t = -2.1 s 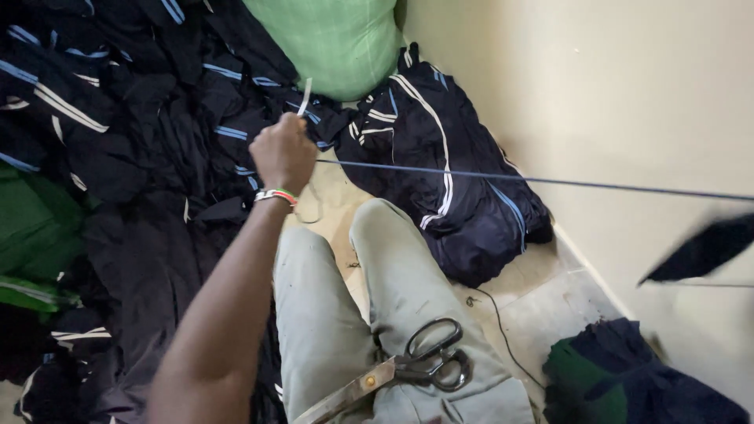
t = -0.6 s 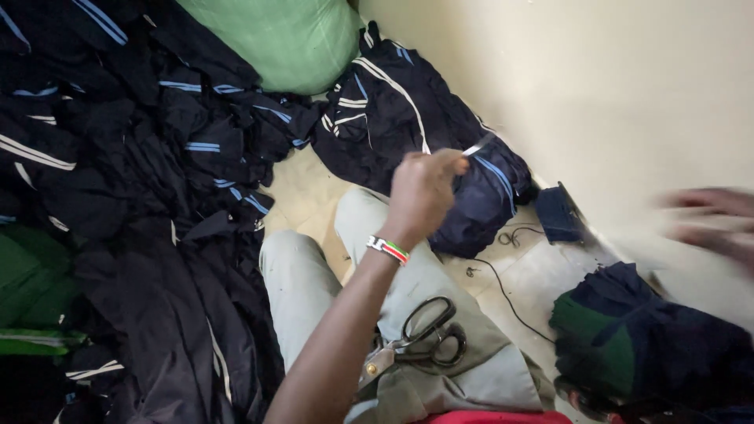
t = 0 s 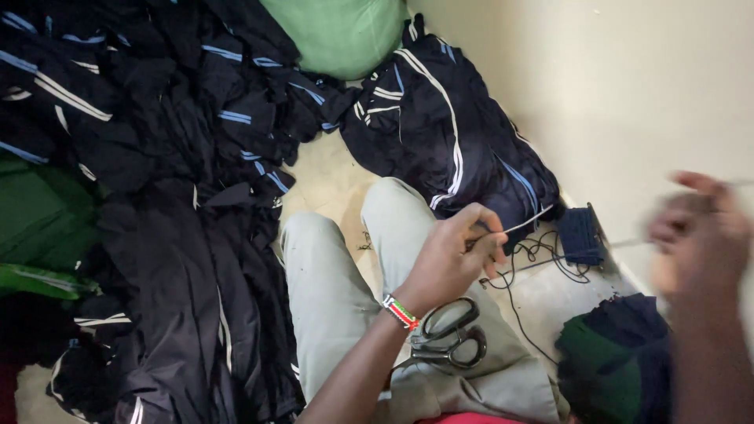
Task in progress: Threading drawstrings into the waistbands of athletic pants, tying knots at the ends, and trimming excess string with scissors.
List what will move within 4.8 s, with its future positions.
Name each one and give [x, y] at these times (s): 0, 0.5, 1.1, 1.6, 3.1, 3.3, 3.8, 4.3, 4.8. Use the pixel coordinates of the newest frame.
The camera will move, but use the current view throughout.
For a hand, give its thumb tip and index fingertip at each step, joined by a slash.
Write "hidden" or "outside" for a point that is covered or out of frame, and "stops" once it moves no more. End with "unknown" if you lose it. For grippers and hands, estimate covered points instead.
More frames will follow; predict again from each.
long metal threading needle: [518, 225] [491, 228] [427, 232] [433, 251] [465, 205] [477, 203] [492, 201] [499, 200] [437, 141]
navy drawstring cord: [536, 251] [514, 260] [466, 277] [472, 277] [452, 215] [502, 195] [517, 234] [495, 282] [477, 282]
navy pants with white stripes: [442, 132] [442, 132] [442, 132] [442, 132] [442, 132] [442, 132] [442, 132] [452, 145] [413, 164]
left hand: [498, 241]/[495, 232] [500, 240]/[500, 233] [431, 225]/[428, 225] [440, 229]/[437, 225] [449, 227]/[446, 214] [432, 221]/[435, 214] [451, 233]/[452, 215] [341, 228]/[343, 227] [377, 210]/[361, 172]
right hand: [673, 179]/[654, 174] [548, 213]/[534, 197] [445, 199]/[429, 195] [439, 217]/[435, 218] [470, 201]/[461, 200] [614, 166]/[613, 158] [468, 221]/[458, 237] [472, 206]/[490, 217] [407, 156]/[428, 150]

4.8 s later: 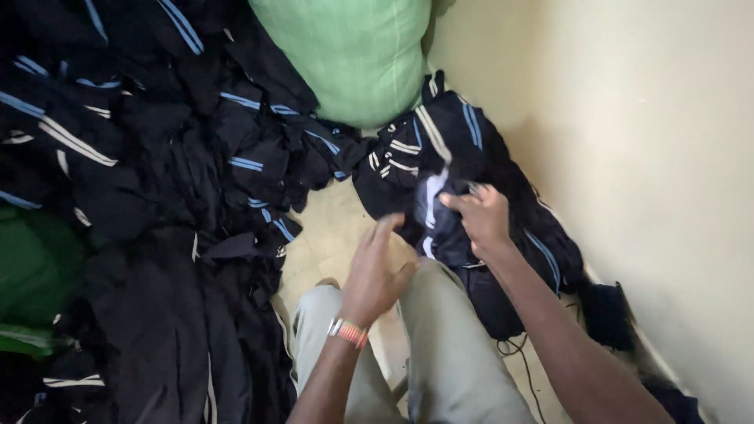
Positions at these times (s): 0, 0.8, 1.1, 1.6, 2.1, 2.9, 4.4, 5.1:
long metal threading needle: [475, 187] [464, 266] [450, 250] [472, 237] [522, 207] [564, 190] [510, 270] [489, 329]
navy drawstring cord: [514, 345] [545, 406] [553, 393] [559, 412] [570, 389] [583, 386] hidden outside
navy pants with white stripes: [445, 206] [431, 306] [414, 306] [426, 305] [437, 306] [455, 304] [462, 363] [458, 378]
left hand: [414, 264]/[399, 222] [433, 300]/[441, 247] [384, 314]/[405, 268] [339, 311]/[371, 287] [346, 367]/[373, 307] [367, 391]/[376, 320] [409, 380]/[442, 336] [440, 393]/[456, 315]
right hand: [442, 200]/[464, 195] [440, 321]/[483, 285] [472, 269]/[490, 265] [469, 254]/[519, 257] [516, 227]/[569, 230] [570, 213]/[604, 232] [510, 288]/[527, 260] [515, 308]/[545, 353]

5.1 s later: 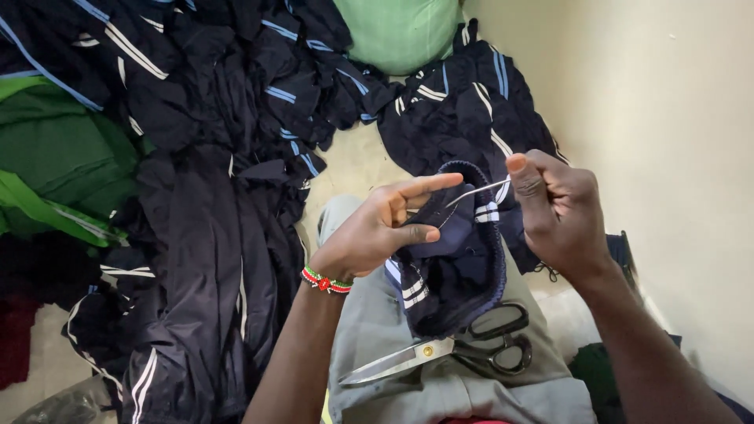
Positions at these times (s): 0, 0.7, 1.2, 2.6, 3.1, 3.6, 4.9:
long metal threading needle: [485, 188] [493, 201] [461, 213] hidden hidden hidden hidden
navy drawstring cord: [549, 272] [550, 273] [582, 285] [587, 283] hidden hidden [579, 274]
navy pants with white stripes: [454, 257] [452, 264] [442, 267] [439, 250] [439, 241] [452, 227] [441, 244]
left hand: [438, 245]/[459, 185] [443, 238]/[463, 193] [434, 224]/[436, 208] [437, 209]/[428, 204] [439, 199]/[426, 209] [448, 195]/[456, 189] [439, 204]/[434, 201]
right hand: [509, 166]/[529, 210] [449, 213]/[467, 198] [428, 215]/[426, 191] [453, 195]/[466, 199] [501, 151]/[451, 197] [459, 205]/[469, 188] [445, 163]/[433, 179]

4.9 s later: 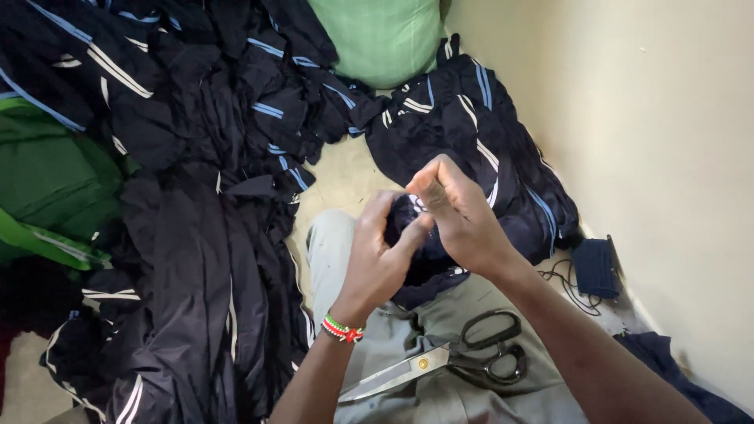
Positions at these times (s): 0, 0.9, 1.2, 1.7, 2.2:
navy drawstring cord: [563, 280] [539, 274] [548, 273] [561, 272] [574, 270]
navy pants with white stripes: [426, 257] [433, 238] [428, 243] [431, 246] [434, 248]
left hand: [421, 218]/[417, 214] [410, 205]/[408, 201] [379, 223]/[404, 197] [425, 218]/[418, 216] [415, 228]/[413, 222]
right hand: [424, 177]/[415, 192] [431, 197]/[434, 182] [429, 199]/[432, 184] [423, 212]/[423, 188] [438, 207]/[447, 212]

